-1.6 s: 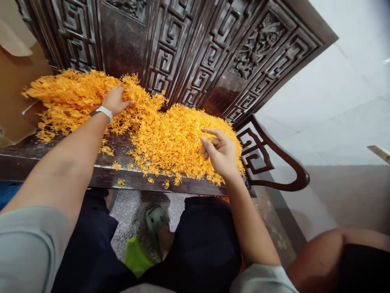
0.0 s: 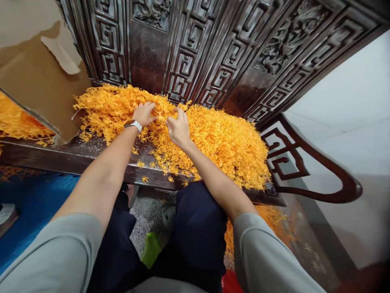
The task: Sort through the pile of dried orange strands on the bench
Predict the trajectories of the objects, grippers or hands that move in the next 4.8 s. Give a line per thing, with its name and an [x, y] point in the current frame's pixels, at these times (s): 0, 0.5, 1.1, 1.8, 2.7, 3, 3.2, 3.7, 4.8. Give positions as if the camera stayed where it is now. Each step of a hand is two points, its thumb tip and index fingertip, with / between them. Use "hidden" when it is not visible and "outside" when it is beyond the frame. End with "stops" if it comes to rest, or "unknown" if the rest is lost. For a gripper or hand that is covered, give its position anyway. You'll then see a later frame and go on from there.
bunch of orange strands: hidden [161, 120] [212, 100] [243, 115] [222, 119] [219, 118] [227, 124] [235, 130] [223, 144]
left hand: [157, 118]/[156, 108] [157, 119]/[148, 97] unknown
right hand: [167, 121]/[167, 125] [164, 135]/[169, 132] [219, 108]/[215, 119] [254, 116]/[239, 138] [242, 118]/[237, 138] [232, 121]/[231, 139] [238, 125]/[238, 146] [247, 124]/[242, 143] [219, 146]/[226, 167]

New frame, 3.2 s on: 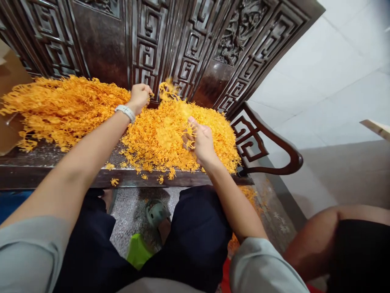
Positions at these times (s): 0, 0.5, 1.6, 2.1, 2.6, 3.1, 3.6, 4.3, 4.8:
bunch of orange strands: [180, 114] [194, 120] [176, 134] [205, 116] [195, 114] [193, 117] [192, 119] [198, 118] [196, 120]
left hand: [155, 89]/[154, 94] [195, 116]/[189, 121] unknown
right hand: [188, 114]/[195, 134] [200, 112]/[202, 132] [169, 136]/[184, 156] [207, 115]/[204, 131] [189, 121]/[193, 143] unknown

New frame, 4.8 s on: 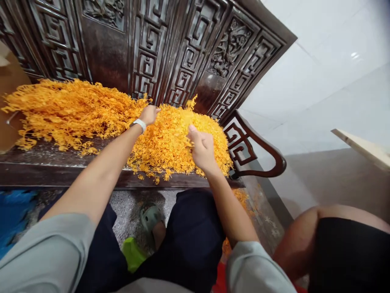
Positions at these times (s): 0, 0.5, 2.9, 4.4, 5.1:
bunch of orange strands: [190, 124] [191, 115] [185, 126] [141, 157] [182, 120]
right hand: [189, 127]/[195, 147] [187, 123]/[193, 141] [178, 132]/[181, 144] [142, 159]/[156, 178] [179, 123]/[180, 125]

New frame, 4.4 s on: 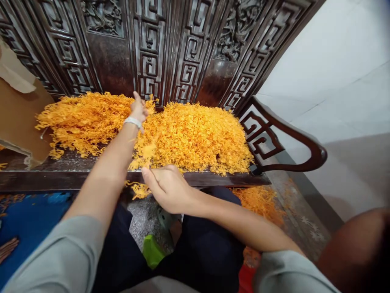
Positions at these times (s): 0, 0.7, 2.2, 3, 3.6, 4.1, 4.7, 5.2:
bunch of orange strands: [145, 159] [188, 115] [152, 81] [188, 115] [191, 108] [192, 111] [160, 70] [209, 105]
left hand: [144, 79]/[147, 101] [202, 94]/[189, 110] [149, 53]/[150, 76] [196, 103]/[192, 100] [199, 94]/[192, 98] [197, 98]/[191, 103] [169, 54]/[161, 66] [216, 113]/[209, 114]
right hand: [146, 161]/[163, 179] [185, 119]/[187, 121] [186, 122]/[188, 135] [188, 118]/[189, 129] [192, 116]/[188, 124] [188, 116]/[191, 125] [188, 119]/[180, 124] [155, 157]/[156, 161]

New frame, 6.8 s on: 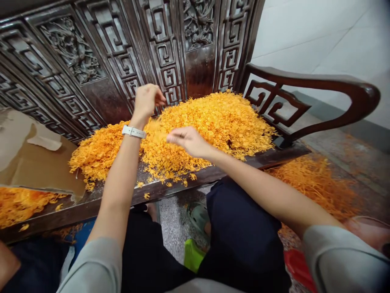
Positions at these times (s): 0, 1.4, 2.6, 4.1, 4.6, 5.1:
branched orange sprig: [160, 130] [156, 128] [178, 106] [174, 101] [157, 124] [164, 108]
left hand: [163, 90]/[163, 99] [150, 116]/[149, 111] [169, 105]/[169, 111] [184, 104]/[179, 104] [147, 87]/[145, 96] [155, 97]/[162, 108]
right hand: [165, 138]/[169, 145] [162, 140]/[166, 145] [181, 120]/[184, 123] [178, 116]/[183, 117] [166, 135]/[174, 138] [176, 119]/[180, 116]

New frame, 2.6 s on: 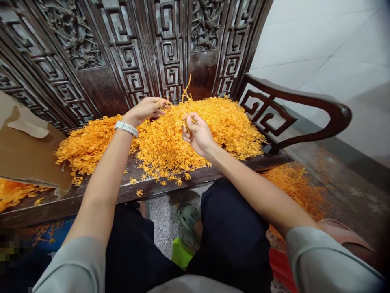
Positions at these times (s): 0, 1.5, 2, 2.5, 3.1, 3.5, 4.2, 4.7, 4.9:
branched orange sprig: [182, 104] [178, 98] [158, 119] [169, 104] [169, 119] [173, 114] [164, 100] [182, 103] [160, 78]
left hand: [172, 102]/[171, 108] [187, 102]/[182, 102] [150, 81]/[147, 90] [158, 92]/[164, 104] [164, 121]/[173, 124] [164, 113]/[173, 113] [155, 93]/[157, 98] [173, 103]/[178, 105] [154, 86]/[161, 85]
right hand: [184, 118]/[186, 121] [181, 114]/[185, 115] [169, 131]/[176, 135] [180, 116]/[182, 114] [188, 137]/[175, 128] [181, 134]/[179, 122] [184, 115]/[184, 110] [182, 117]/[182, 120] [175, 132]/[179, 136]

